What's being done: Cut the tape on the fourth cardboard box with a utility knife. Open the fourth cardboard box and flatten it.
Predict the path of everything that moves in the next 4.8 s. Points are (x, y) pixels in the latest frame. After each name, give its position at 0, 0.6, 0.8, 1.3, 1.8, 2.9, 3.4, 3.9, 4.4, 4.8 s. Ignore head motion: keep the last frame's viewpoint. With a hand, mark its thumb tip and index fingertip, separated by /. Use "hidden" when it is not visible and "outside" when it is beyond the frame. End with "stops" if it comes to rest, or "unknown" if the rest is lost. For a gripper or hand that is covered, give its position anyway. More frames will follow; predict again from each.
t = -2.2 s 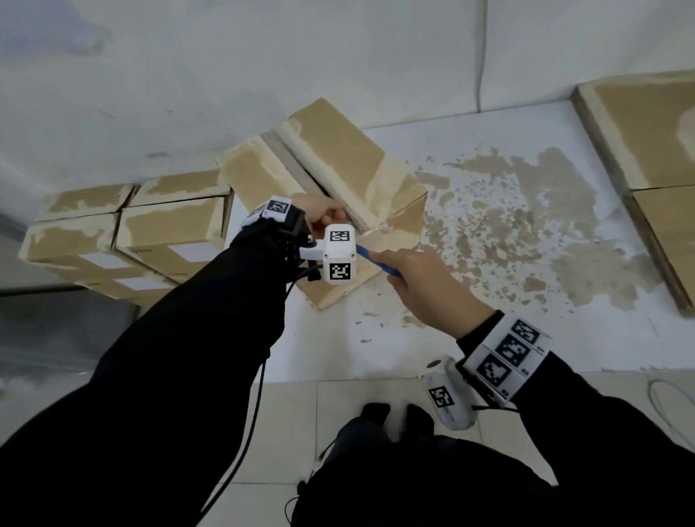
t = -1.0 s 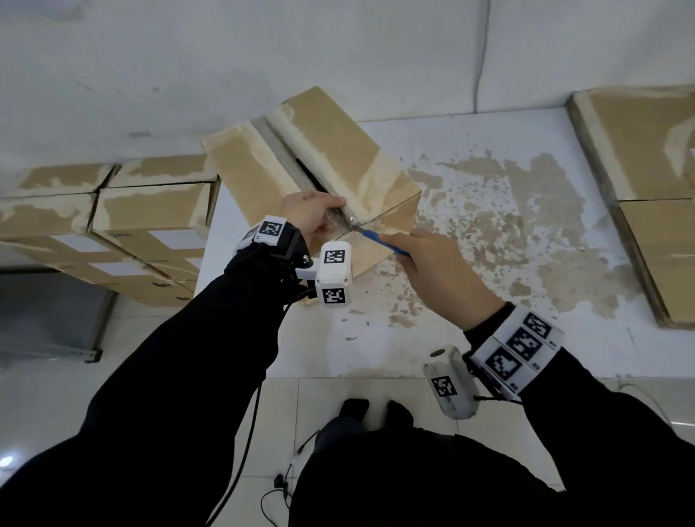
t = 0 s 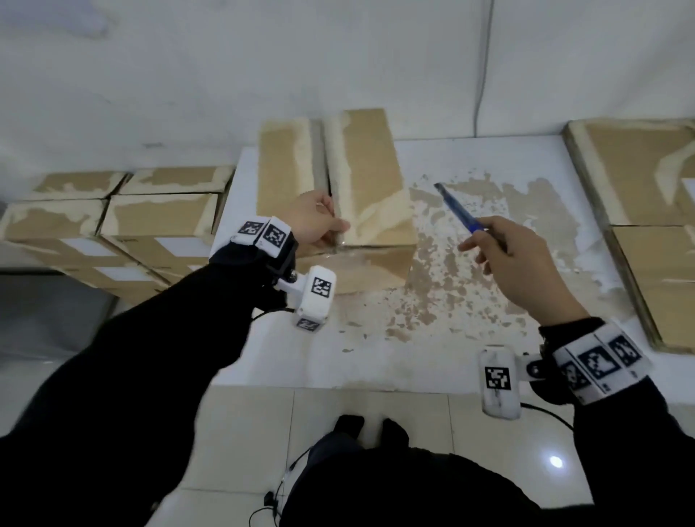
cardboard box with torn tape marks: (335, 198) (339, 236) (336, 235) (343, 235) (349, 223) (350, 216) (351, 213) (356, 212) (358, 228) (332, 245)
blue utility knife: (460, 211) (458, 233) (434, 234) (447, 270) (456, 275) (459, 261) (452, 243) (520, 281) (510, 295) (501, 307)
left hand: (347, 224)/(332, 214) (347, 230)/(349, 202) (388, 301)/(385, 242) (360, 301)/(373, 243) (373, 276)/(377, 214) (396, 203)/(382, 216) (394, 209)/(379, 221) (395, 198)/(388, 216) (380, 190)/(359, 207) (293, 320)/(309, 261)
right hand: (478, 228)/(463, 218) (460, 250)/(451, 247) (447, 254)/(437, 252) (456, 273)/(442, 264) (477, 279)/(461, 266) (477, 273)/(461, 258) (481, 257)/(462, 245) (535, 294)/(521, 275) (436, 237)/(427, 214) (438, 204)/(449, 174)

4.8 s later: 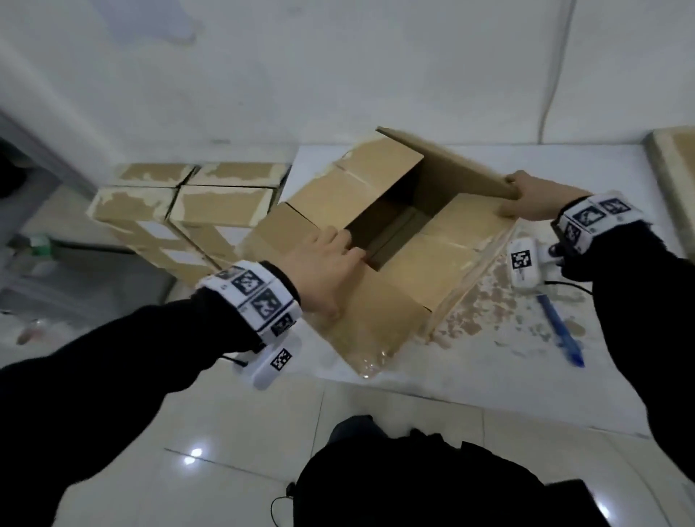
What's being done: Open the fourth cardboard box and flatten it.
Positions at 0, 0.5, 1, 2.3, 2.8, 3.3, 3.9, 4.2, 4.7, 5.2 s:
cardboard box with torn tape marks: (380, 244) (398, 211) (406, 232) (360, 213) (362, 196) (358, 178) (357, 220) (344, 224) (355, 210) (385, 206)
left hand: (337, 313)/(356, 258) (376, 306)/(379, 250) (340, 270)/(367, 211) (370, 195)/(383, 141) (366, 187)/(372, 123) (466, 164)/(464, 141) (432, 247)/(410, 191) (425, 273)/(408, 210) (414, 268)/(401, 215) (443, 214)/(423, 190)
right hand: (494, 211)/(508, 180) (416, 196)/(416, 204) (466, 250)/(509, 270) (466, 277)/(458, 275) (452, 174)/(449, 165) (422, 192)/(429, 150) (513, 274)/(479, 282) (418, 159)/(436, 148) (474, 131)/(495, 118) (451, 264)/(454, 248)

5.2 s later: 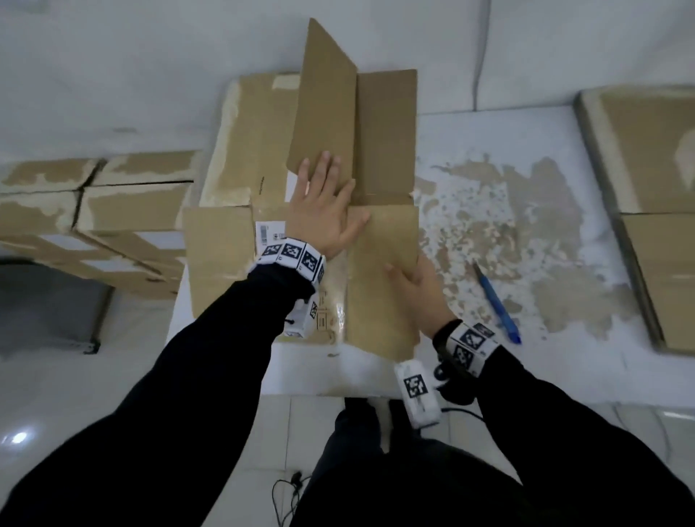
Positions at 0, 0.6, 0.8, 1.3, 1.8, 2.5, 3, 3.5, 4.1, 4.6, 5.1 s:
cardboard box with torn tape marks: (309, 206) (317, 228) (315, 226) (321, 228) (317, 225) (332, 238) (655, 228) outside outside outside outside
left hand: (371, 211)/(352, 183) (341, 278)/(339, 251) (288, 280)/(282, 250) (322, 200)/(315, 172) (307, 209)/(298, 179) (251, 215)/(239, 228) (498, 182)/(493, 190) (615, 199)/(597, 204) (634, 220)/(610, 201) (471, 477)/(478, 477) outside
right hand: (387, 263)/(389, 244) (335, 290)/(347, 263) (356, 291)/(368, 263) (346, 198)/(359, 174) (361, 206)/(366, 180) (442, 221)/(458, 211) outside outside outside (557, 406)/(541, 411) (314, 469)/(314, 475)

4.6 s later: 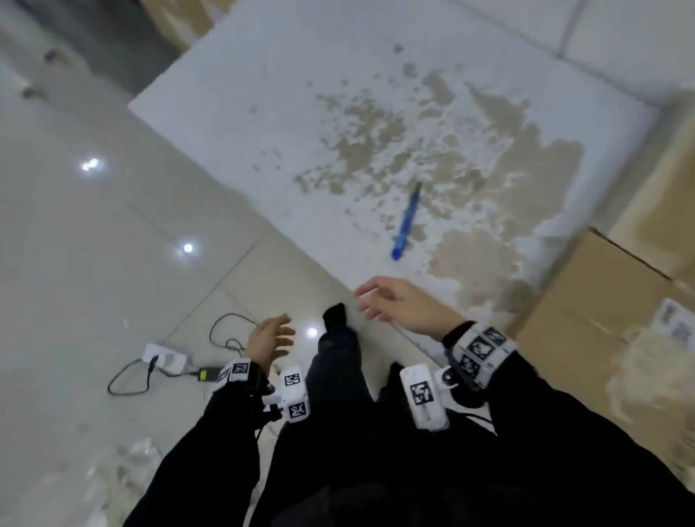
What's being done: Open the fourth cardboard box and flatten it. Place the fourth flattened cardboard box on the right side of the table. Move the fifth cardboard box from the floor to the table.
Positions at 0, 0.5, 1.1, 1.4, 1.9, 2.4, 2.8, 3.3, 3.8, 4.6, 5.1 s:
cardboard box with torn tape marks: outside outside outside outside outside outside outside outside outside (320, 12) (352, 45)
left hand: (287, 319)/(293, 325) (142, 321)/(147, 324) (42, 180)/(48, 185) (17, 145)/(23, 151) outside outside outside outside outside outside (345, 131)/(365, 65)
right hand: (367, 298)/(356, 297) (194, 234)/(194, 240) (111, 132)/(111, 135) (97, 78)/(93, 80) (203, 39)/(208, 49) outside/(295, 8) outside outside outside/(297, 34) (352, 108)/(371, 127) (405, 115)/(400, 133)

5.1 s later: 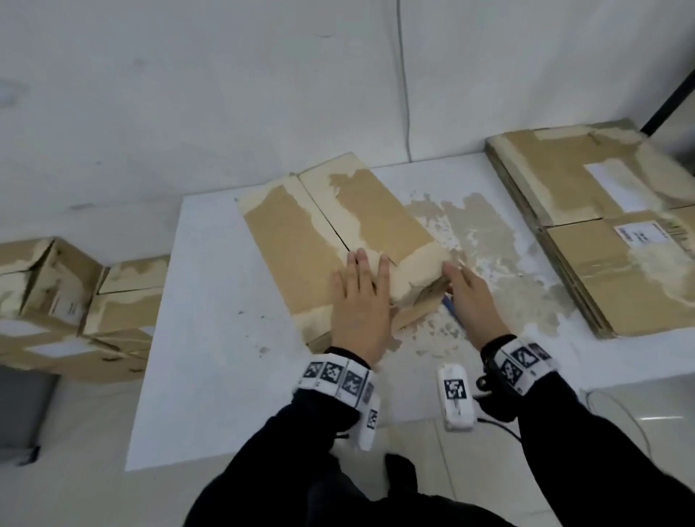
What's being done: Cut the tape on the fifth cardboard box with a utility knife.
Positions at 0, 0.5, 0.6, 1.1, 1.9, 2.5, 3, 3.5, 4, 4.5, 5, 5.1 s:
blue utility knife: (450, 306) (451, 307) (451, 308) (452, 308) (250, 191) (235, 193) (254, 215) (277, 247) (331, 311) (342, 326) (331, 318) (339, 330)
cardboard box with torn tape marks: (345, 248) (370, 224) (336, 229) (286, 248) (267, 262) (247, 260) (254, 258) (267, 260) (279, 258) stops
left hand: (398, 302)/(377, 252) (313, 274)/(295, 259) (277, 276)/(228, 251) (231, 277)/(197, 246) (247, 268)/(229, 235) (238, 269)/(229, 236) (241, 271)/(230, 237) (242, 272)/(230, 236) (248, 268)/(236, 237) (291, 299)/(305, 285) (295, 287)/(293, 283) (296, 287)/(294, 283)
right hand: (444, 259)/(433, 271) (435, 247)/(450, 216) (397, 264)/(401, 235) (453, 330)/(473, 324) (262, 197)/(258, 193) (246, 194)/(249, 193) (267, 218)/(265, 218) (285, 249)/(284, 249) (345, 330)/(323, 299) (354, 343)/(334, 313) (347, 334)/(330, 307) (353, 340)/(329, 316)

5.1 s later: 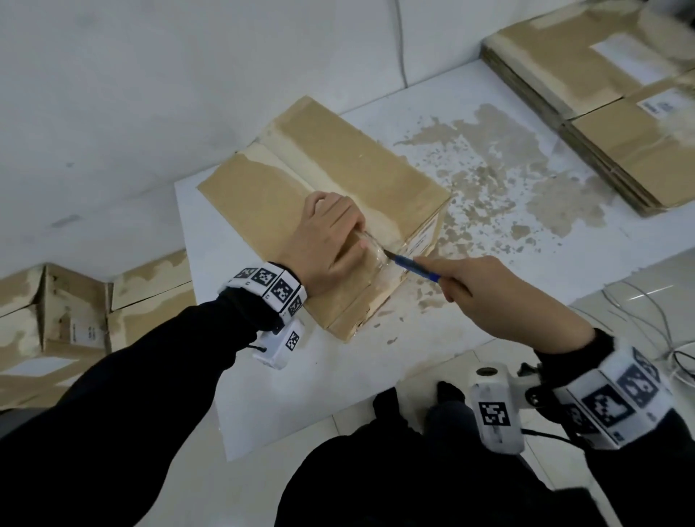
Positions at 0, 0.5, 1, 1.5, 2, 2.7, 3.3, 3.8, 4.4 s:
blue utility knife: (414, 267) (429, 277) (441, 261) (450, 257) (465, 223) (479, 183) (476, 197) (469, 193) (503, 209)
cardboard box with torn tape marks: (326, 212) (327, 212) (337, 200) (351, 197) (352, 198) (363, 217) (359, 227) (362, 224) (374, 216)
left hand: (363, 233)/(355, 232) (367, 230)/(358, 230) (368, 216)/(358, 238) (383, 204)/(378, 223) (381, 204)/(368, 222) (370, 218)/(362, 202) (423, 220)/(383, 209) (409, 191)/(384, 198) (414, 190)/(387, 190)
right hand: (443, 270)/(406, 254) (456, 285)/(428, 266) (456, 266)/(424, 250) (455, 259)/(421, 245) (488, 225)/(448, 214) (492, 200)/(482, 211) (505, 195)/(476, 190) (496, 188)/(469, 189) (526, 196)/(505, 210)

